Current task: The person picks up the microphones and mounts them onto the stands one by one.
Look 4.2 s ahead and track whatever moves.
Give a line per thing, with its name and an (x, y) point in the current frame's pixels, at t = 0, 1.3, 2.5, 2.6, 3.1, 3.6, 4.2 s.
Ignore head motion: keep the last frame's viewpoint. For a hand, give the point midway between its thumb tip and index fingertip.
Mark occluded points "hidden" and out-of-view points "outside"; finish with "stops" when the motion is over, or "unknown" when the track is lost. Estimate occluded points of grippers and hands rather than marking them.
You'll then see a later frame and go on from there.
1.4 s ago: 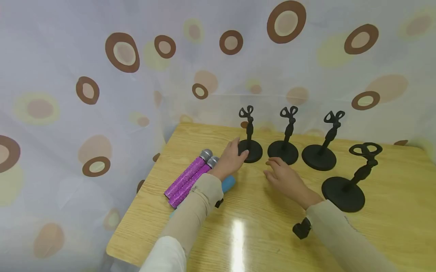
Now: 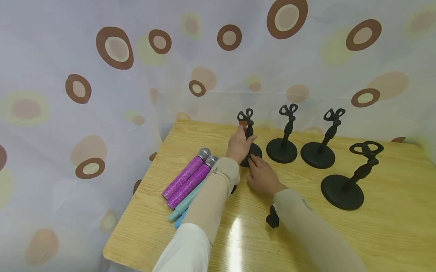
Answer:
black microphone stand: (249, 134) (271, 172) (276, 193) stops
blue microphone: (181, 220) (181, 220) (181, 220) (181, 220) (223, 209) (228, 211) (237, 204)
left hand: (255, 132) (278, 168) (277, 187) (267, 186) (222, 190) (225, 194) (235, 182)
right hand: (253, 165) (271, 184) (274, 205) stops

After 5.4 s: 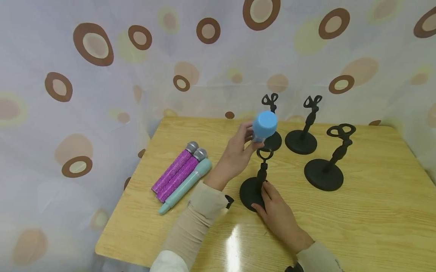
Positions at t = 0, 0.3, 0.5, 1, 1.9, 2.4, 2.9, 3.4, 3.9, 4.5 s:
blue microphone: (260, 134) (270, 142) (270, 141) (268, 142) (268, 144) (269, 149) stops
left hand: (265, 134) (272, 141) (275, 143) (265, 147) (269, 150) (270, 152) (260, 154) (271, 169) stops
right hand: (261, 193) (261, 193) (262, 192) (261, 192) (261, 192) (261, 192) (261, 192) (261, 188) (261, 182) (261, 183)

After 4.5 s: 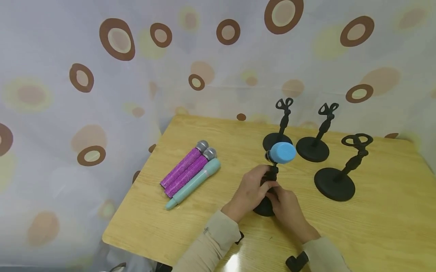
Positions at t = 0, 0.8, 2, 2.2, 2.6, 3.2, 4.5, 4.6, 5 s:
black microphone stand: (270, 182) (271, 181) (277, 179) (277, 177) (277, 177) (278, 176) stops
blue microphone: (279, 153) (280, 153) (287, 140) (288, 138) (288, 137) stops
left hand: (279, 175) (280, 172) (288, 162) (286, 162) (288, 161) (288, 159) (283, 173) stops
right hand: (269, 187) (270, 187) (273, 175) (271, 176) (274, 177) (274, 177) (274, 178) (274, 179) (270, 184)

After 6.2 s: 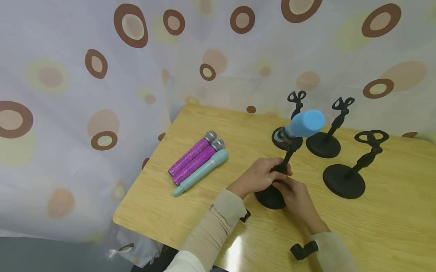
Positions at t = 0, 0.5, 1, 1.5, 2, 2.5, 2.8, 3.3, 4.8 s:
black microphone stand: (281, 169) (280, 171) (279, 171) (278, 170) (274, 166) (265, 149) (262, 140) (257, 132) (253, 125)
blue microphone: (298, 127) (297, 128) (297, 129) (294, 127) (287, 122) (273, 104) (269, 98) (263, 90) (257, 83)
black microphone stand: (295, 114) (295, 114) (295, 114) (295, 114) (295, 114) (295, 114) (295, 114) (295, 114) (295, 127)
left hand: (290, 173) (291, 170) (287, 171) (284, 172) (268, 185) (261, 169) (258, 160) (255, 152) (286, 149)
right hand: (277, 179) (278, 180) (274, 192) (275, 193) (274, 190) (268, 173) (265, 164) (262, 157) (296, 151)

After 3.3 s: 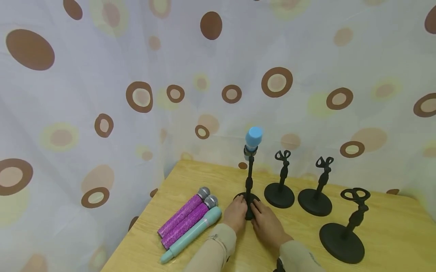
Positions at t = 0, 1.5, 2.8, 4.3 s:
black microphone stand: (249, 183) (246, 174) stops
black microphone stand: (283, 178) (283, 177) (282, 205) (277, 225)
left hand: (248, 204) (279, 200) (280, 221) (267, 235)
right hand: (256, 208) (289, 202) (288, 230) (277, 240)

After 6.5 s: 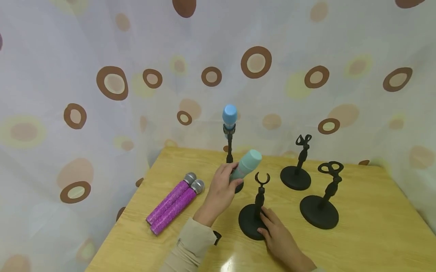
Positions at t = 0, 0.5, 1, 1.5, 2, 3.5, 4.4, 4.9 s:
mint green microphone: (239, 172) (249, 158) (269, 168) (265, 175) (265, 171) (263, 174) stops
left hand: (245, 169) (256, 157) (270, 165) (268, 170) (263, 171) (265, 176) (259, 179) (266, 193)

